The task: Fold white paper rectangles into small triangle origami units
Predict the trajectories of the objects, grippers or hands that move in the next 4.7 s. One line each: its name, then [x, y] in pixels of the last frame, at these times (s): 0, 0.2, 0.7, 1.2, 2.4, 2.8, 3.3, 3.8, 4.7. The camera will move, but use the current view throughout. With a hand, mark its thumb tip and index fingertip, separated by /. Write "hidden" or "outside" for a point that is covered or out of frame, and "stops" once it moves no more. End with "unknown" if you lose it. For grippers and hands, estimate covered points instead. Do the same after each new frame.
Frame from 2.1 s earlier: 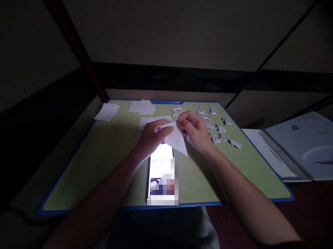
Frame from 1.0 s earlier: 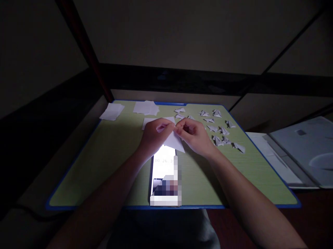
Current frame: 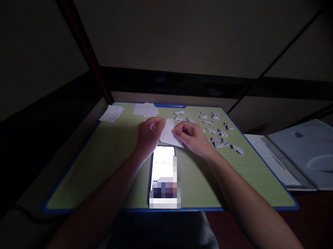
white paper being folded: [168, 136] [168, 135] [170, 139] [172, 141] [162, 130] [166, 130] [169, 134] [170, 135] [176, 142]
left hand: [165, 121]/[166, 125] [165, 122]/[165, 126] [169, 125]/[170, 127] [172, 128]/[173, 130] [158, 115]/[156, 120] [163, 118]/[161, 123] [170, 122]/[169, 123] [166, 122]/[168, 125] [172, 129]/[175, 132]
right hand: [171, 131]/[177, 135] [172, 131]/[176, 135] [171, 132]/[174, 135] [170, 131]/[177, 136] [170, 132]/[175, 138] [176, 128]/[177, 129] [175, 131]/[177, 134] stops

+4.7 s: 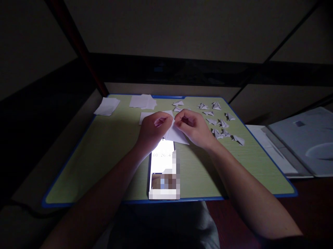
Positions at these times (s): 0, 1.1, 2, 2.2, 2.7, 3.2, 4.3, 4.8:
white paper being folded: [174, 135] [174, 134] [174, 135] [174, 135] [174, 135] [174, 133] [159, 115] [171, 127]
left hand: [170, 121]/[173, 124] [171, 121]/[172, 124] [169, 121]/[171, 123] [170, 121]/[171, 123] [170, 121]/[172, 122] [170, 121]/[172, 123] [147, 102]/[149, 108] [166, 113]/[168, 117]
right hand: [175, 125]/[176, 125] [175, 124]/[176, 124] [175, 124]/[175, 124] [175, 124]/[175, 125] [174, 124]/[175, 125] [174, 125]/[176, 126] [185, 117]/[186, 119] [177, 123]/[178, 123]

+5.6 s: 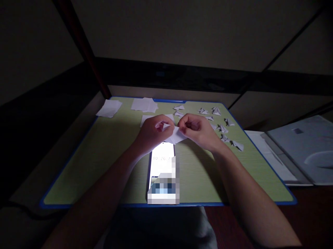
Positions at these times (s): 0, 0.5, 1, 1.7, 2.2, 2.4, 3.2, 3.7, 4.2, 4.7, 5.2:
white paper being folded: [175, 136] [174, 138] [175, 143] [176, 142] [176, 140] [176, 138] [176, 134] [176, 133] [177, 135] [171, 129] [170, 127]
left hand: [172, 128]/[173, 130] [173, 132]/[174, 133] [170, 138]/[172, 139] [169, 139]/[171, 138] [167, 136]/[169, 136] [167, 134]/[170, 132] [170, 127]/[169, 130] [172, 126]/[172, 127] [171, 127]/[174, 129] [166, 121]/[167, 123] [162, 117]/[163, 120]
right hand: [181, 132]/[180, 130] [180, 135]/[179, 133] [178, 139]/[179, 138] [180, 139]/[182, 138] [182, 137]/[183, 136] [183, 136]/[184, 135] [185, 133]/[186, 131] [183, 129]/[185, 129] [180, 131]/[182, 131] [185, 129]/[186, 129] [187, 127]/[188, 127]

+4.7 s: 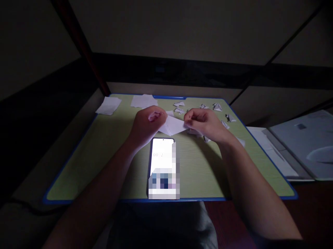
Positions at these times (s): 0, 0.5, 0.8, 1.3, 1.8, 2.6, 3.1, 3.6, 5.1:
white paper being folded: [171, 125] [170, 123] [166, 119] [169, 126] [169, 118] [165, 113] [164, 114] [163, 113] [172, 112]
left hand: [166, 117]/[166, 119] [162, 114]/[163, 117] [157, 111]/[158, 115] [166, 118]/[167, 120] [168, 115]/[168, 119] [166, 113]/[163, 117] [162, 112]/[160, 118] [165, 112]/[162, 117] [174, 123]/[173, 124]
right hand: [185, 125]/[186, 125] [187, 123]/[188, 123] [188, 121]/[191, 122] [177, 122]/[178, 123] [175, 116]/[178, 121] [173, 117]/[175, 117] [175, 126]/[169, 117] [172, 122]/[170, 119] [176, 115]/[179, 118]

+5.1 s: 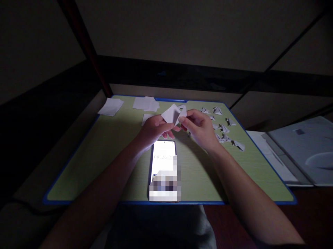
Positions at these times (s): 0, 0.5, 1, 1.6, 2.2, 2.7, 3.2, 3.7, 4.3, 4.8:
white paper being folded: [174, 115] [174, 115] [174, 115] [171, 115] [169, 114] [169, 116] [166, 114] [167, 113] stops
left hand: [175, 126]/[175, 126] [177, 126]/[178, 124] [176, 124]/[177, 124] [168, 117]/[165, 124] [171, 119]/[167, 122] [170, 119]/[169, 120] [167, 116]/[165, 119] stops
right hand: [178, 118]/[181, 121] [178, 117]/[181, 118] [178, 117]/[183, 109] [180, 116]/[180, 117] [180, 117]/[182, 109] [175, 129]/[175, 111] [178, 120]/[181, 127] [178, 120]/[181, 125] [182, 117]/[180, 112] [178, 124]/[179, 112]

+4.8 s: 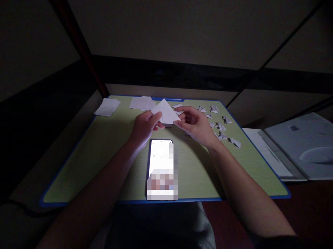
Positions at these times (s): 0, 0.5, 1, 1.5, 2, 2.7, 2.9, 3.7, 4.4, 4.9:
white paper being folded: [166, 113] [164, 112] [171, 111] [169, 119] [171, 119] [169, 122] [170, 122] [167, 124] [167, 125] [167, 127]
left hand: [163, 114]/[162, 120] [162, 113]/[161, 120] [166, 118]/[166, 121] [164, 116]/[164, 119] [166, 118]/[162, 125] [163, 116]/[159, 125] [162, 116]/[159, 126] [162, 115]/[162, 121] [167, 112]/[166, 121] [167, 114]/[164, 124]
right hand: [174, 123]/[175, 111] [175, 119]/[174, 113] [185, 106]/[183, 112] [177, 112]/[177, 111] [179, 113]/[179, 115] [176, 117]/[174, 116] [176, 116]/[174, 114] [173, 119]/[167, 118] [167, 125]/[170, 114] [167, 123]/[170, 118]

